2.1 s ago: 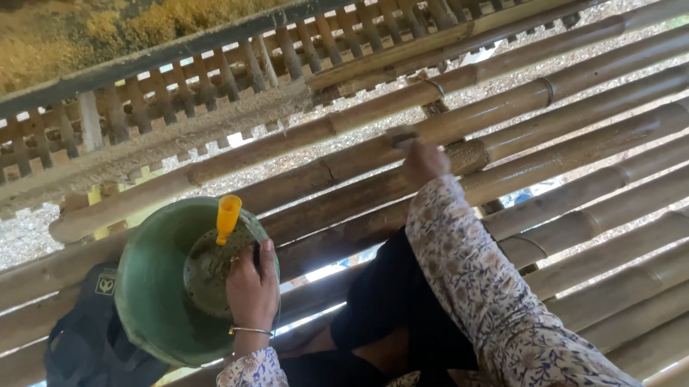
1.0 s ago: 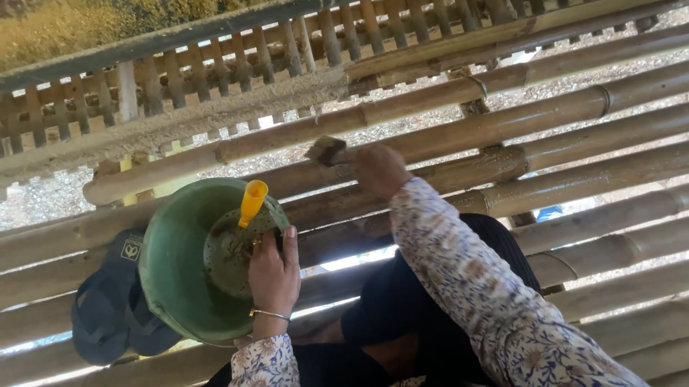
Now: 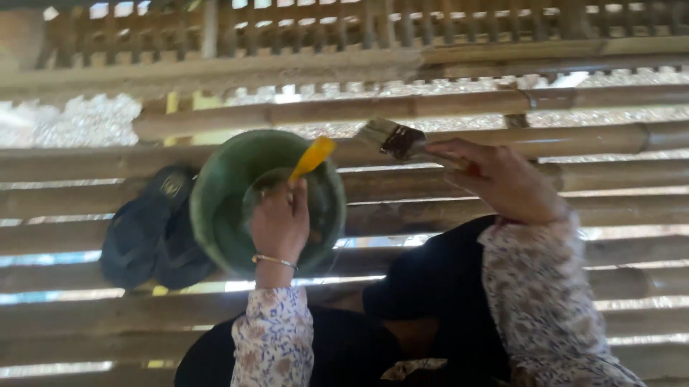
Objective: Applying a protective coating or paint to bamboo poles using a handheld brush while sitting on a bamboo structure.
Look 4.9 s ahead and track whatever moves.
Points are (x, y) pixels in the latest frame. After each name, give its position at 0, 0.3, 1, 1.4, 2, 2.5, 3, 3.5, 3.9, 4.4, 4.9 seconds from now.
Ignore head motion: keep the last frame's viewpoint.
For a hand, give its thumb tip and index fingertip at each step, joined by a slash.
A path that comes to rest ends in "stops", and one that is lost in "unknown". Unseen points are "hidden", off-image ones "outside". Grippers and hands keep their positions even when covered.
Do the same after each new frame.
paintbrush with orange-tipped handle: (411, 145) (300, 214) (296, 211) (294, 209) (300, 199) (400, 162) (380, 159) (390, 159) (401, 156) (463, 153) (455, 153)
yellow-handled tool: (310, 161) (305, 164) (299, 168) (304, 167) (333, 178) (317, 168) (332, 182) (329, 187) (321, 189) (317, 182) (316, 180)
wooden stirring stick: hidden (298, 232) (276, 253) (278, 249) (288, 239) (298, 242) hidden hidden hidden hidden hidden
left hand: (302, 185)/(297, 201) (223, 195)/(230, 205) (247, 195)/(251, 200) (249, 193)/(253, 196) (251, 196)/(252, 200) (267, 193)/(260, 195) (354, 199)/(312, 184) (346, 192)/(315, 181) (338, 196)/(310, 187) (335, 195)/(307, 183) (339, 195)/(305, 183)
right hand: (446, 180)/(426, 152) (323, 219)/(306, 209) (294, 190)/(306, 208) (326, 204)/(342, 210) (348, 216)/(342, 213) (440, 173)/(431, 168) (399, 168)/(396, 168) (417, 169)/(414, 173) (431, 171)/(431, 169) (469, 175)/(466, 174) (456, 174)/(453, 176)

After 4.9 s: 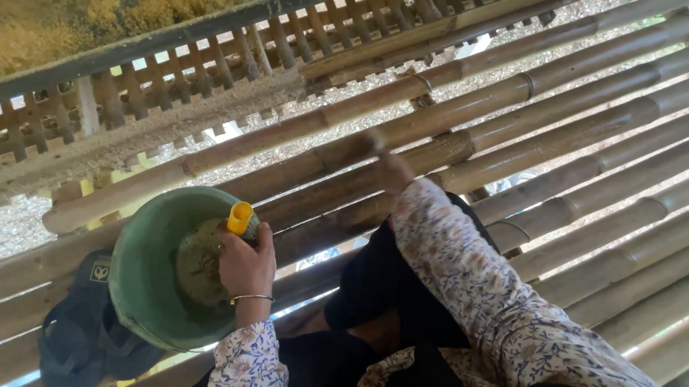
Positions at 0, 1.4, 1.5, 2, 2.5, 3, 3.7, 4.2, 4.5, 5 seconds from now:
green plastic bucket: (188, 268) (175, 311) (169, 313) (169, 315) (160, 310) (155, 311) (159, 302) (164, 310) (165, 312) (167, 316)
paintbrush with orange-tipped handle: (377, 148) (310, 215) (313, 209) (298, 211) (263, 204) (274, 201) (251, 225) (275, 202) (249, 207) (322, 192)
yellow-handled tool: (239, 219) (228, 288) (224, 291) (243, 281) (236, 303) (231, 303) (234, 285) (238, 297) (239, 301) (241, 302)
wooden stirring stick: hidden (169, 346) (163, 347) (161, 349) (138, 340) (130, 340) (140, 333) (145, 338) (148, 336) (155, 339)
left hand: (265, 226)/(230, 226) (209, 379)/(199, 337) (218, 376)/(199, 334) (255, 291)/(228, 255) (238, 317)/(237, 271) (230, 319)/(234, 273) (251, 293)/(225, 256) (257, 308)/(236, 269) (258, 315)/(238, 275) (257, 315)/(237, 278)
right hand: (384, 167)/(383, 169) (334, 212)/(328, 202) (331, 213)/(330, 205) (300, 207)/(298, 201) (262, 216)/(263, 209) (269, 209)/(272, 204) (251, 230)/(250, 226) (270, 204)/(274, 200) (250, 215)/(252, 207) (324, 197)/(323, 191)

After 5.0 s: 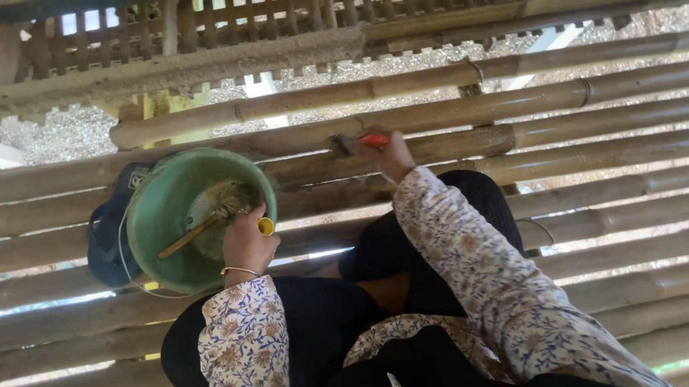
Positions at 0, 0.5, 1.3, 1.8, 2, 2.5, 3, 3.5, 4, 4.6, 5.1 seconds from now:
green plastic bucket: (201, 220) (213, 211) (217, 212) (217, 214) (214, 215) (217, 214) (205, 217) stops
paintbrush with orange-tipped handle: (356, 143) (307, 184) (349, 134) (227, 198) (246, 191) (345, 151) (332, 157) (316, 161) (307, 171) (355, 154) (357, 163)
yellow-handled tool: (265, 226) (271, 228) (270, 227) (251, 245) (256, 251) hidden hidden hidden (228, 240) stops
wooden stirring stick: (188, 236) (198, 226) (199, 225) (187, 240) (187, 237) (201, 232) (193, 232) (191, 234) stops
left hand: (277, 240)/(266, 205) (279, 241)/(274, 204) (297, 233)/(266, 222) (271, 252)/(254, 235) (246, 258)/(256, 237) (293, 215)/(279, 202) (277, 222)/(268, 212) (281, 215)/(267, 207) stops
right hand: (358, 148)/(357, 143) (307, 189)/(308, 184) (337, 141)/(339, 134) (234, 199)/(240, 197) (247, 192)/(252, 190) (344, 148)/(342, 143) (334, 163)/(329, 156) (318, 163)/(320, 160) (306, 171)/(304, 167) (345, 159)/(344, 155) (353, 173)/(351, 169)

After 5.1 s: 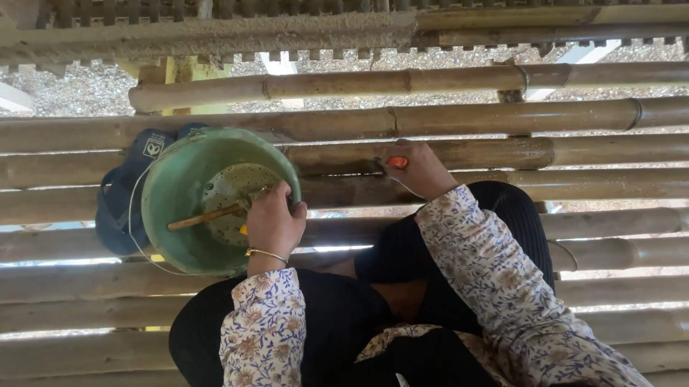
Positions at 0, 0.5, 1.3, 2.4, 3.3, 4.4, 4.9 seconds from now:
paintbrush with orange-tipped handle: (389, 163) (399, 158) (347, 152) (340, 162) (343, 160) (364, 160) (368, 165)
left hand: (304, 208)/(291, 199) (306, 206)/(290, 196) (304, 205)/(290, 191) (305, 204)/(290, 192) (305, 201)/(291, 191) (306, 198)/(288, 182) (306, 201)/(287, 185)
right hand: (383, 172)/(381, 169) (395, 171)/(391, 164) (349, 159)/(348, 153) (338, 166)/(338, 163) (338, 166)/(336, 162) (366, 170)/(366, 168) (364, 170)/(372, 166)

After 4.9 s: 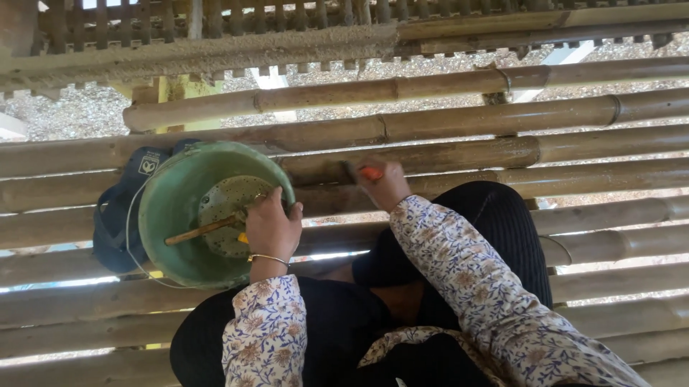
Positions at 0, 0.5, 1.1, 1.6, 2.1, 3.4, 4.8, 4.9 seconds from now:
green plastic bucket: (217, 214) (218, 214) (219, 214) (219, 216) (217, 215) (273, 210) (301, 156) (301, 155)
paintbrush with orange-tipped handle: (360, 171) (334, 144) (316, 161) (319, 147) (406, 138) (416, 165) (398, 180) (394, 185)
yellow-handled tool: (243, 238) (244, 236) (244, 235) (244, 236) (245, 237) (278, 238) (293, 188) (292, 186)
wooden stirring stick: (198, 232) (199, 230) (200, 229) (201, 231) (202, 231) (253, 205) (289, 149) (288, 149)
left hand: (301, 209)/(282, 194) (299, 203)/(282, 193) (300, 203)/(285, 193) (301, 202)/(285, 195) (303, 208)/(287, 197) (342, 253)/(335, 234) (322, 211)/(333, 202) (322, 209)/(332, 204)
right hand: (357, 176)/(364, 171) (332, 139)/(337, 140) (323, 164)/(321, 160) (327, 156)/(323, 150) (400, 145)/(400, 138) (406, 169)/(408, 163) (393, 184)/(397, 179) (390, 186)/(388, 182)

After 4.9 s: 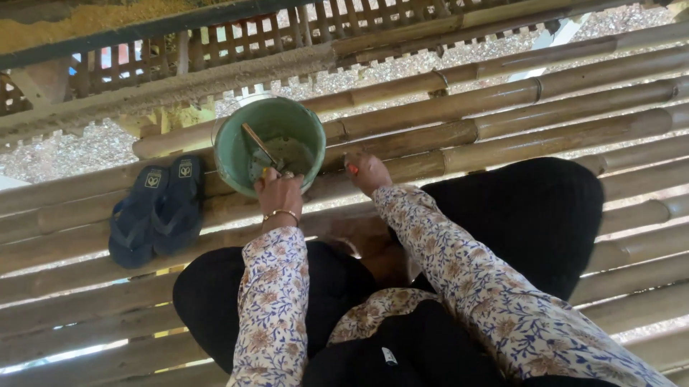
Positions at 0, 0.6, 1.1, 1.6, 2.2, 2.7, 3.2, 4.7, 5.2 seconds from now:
green plastic bucket: (270, 148) (261, 144) (256, 140) (254, 139) (266, 132) (267, 138) (265, 140) (265, 138) (262, 150)
paintbrush with orange-tipped handle: (352, 167) (351, 151) (361, 141) (351, 163) (389, 158) (414, 150) (423, 141) (412, 134) (419, 119)
yellow-handled tool: (266, 173) (258, 171) (253, 166) (251, 167) (260, 166) (234, 166) (264, 176) (266, 173) (263, 186)
wooden stirring stick: (259, 144) (247, 138) (240, 132) (239, 131) (256, 125) (262, 128) (257, 129) (255, 128) (254, 137)
left hand: (292, 190)/(302, 187) (302, 181)/(299, 181) (298, 183)/(288, 181) (298, 177)/(289, 178) (276, 157)/(255, 150) (202, 148)/(212, 147) (230, 157)/(219, 144) (205, 136)/(221, 133) (220, 131)/(221, 126)
right hand: (348, 168)/(348, 166) (346, 152)/(346, 147) (350, 145)/(356, 140) (349, 170)/(349, 165) (382, 161)/(384, 155) (411, 152)/(413, 147) (416, 146)/(418, 142) (402, 137)/(403, 137) (417, 118)/(417, 118)

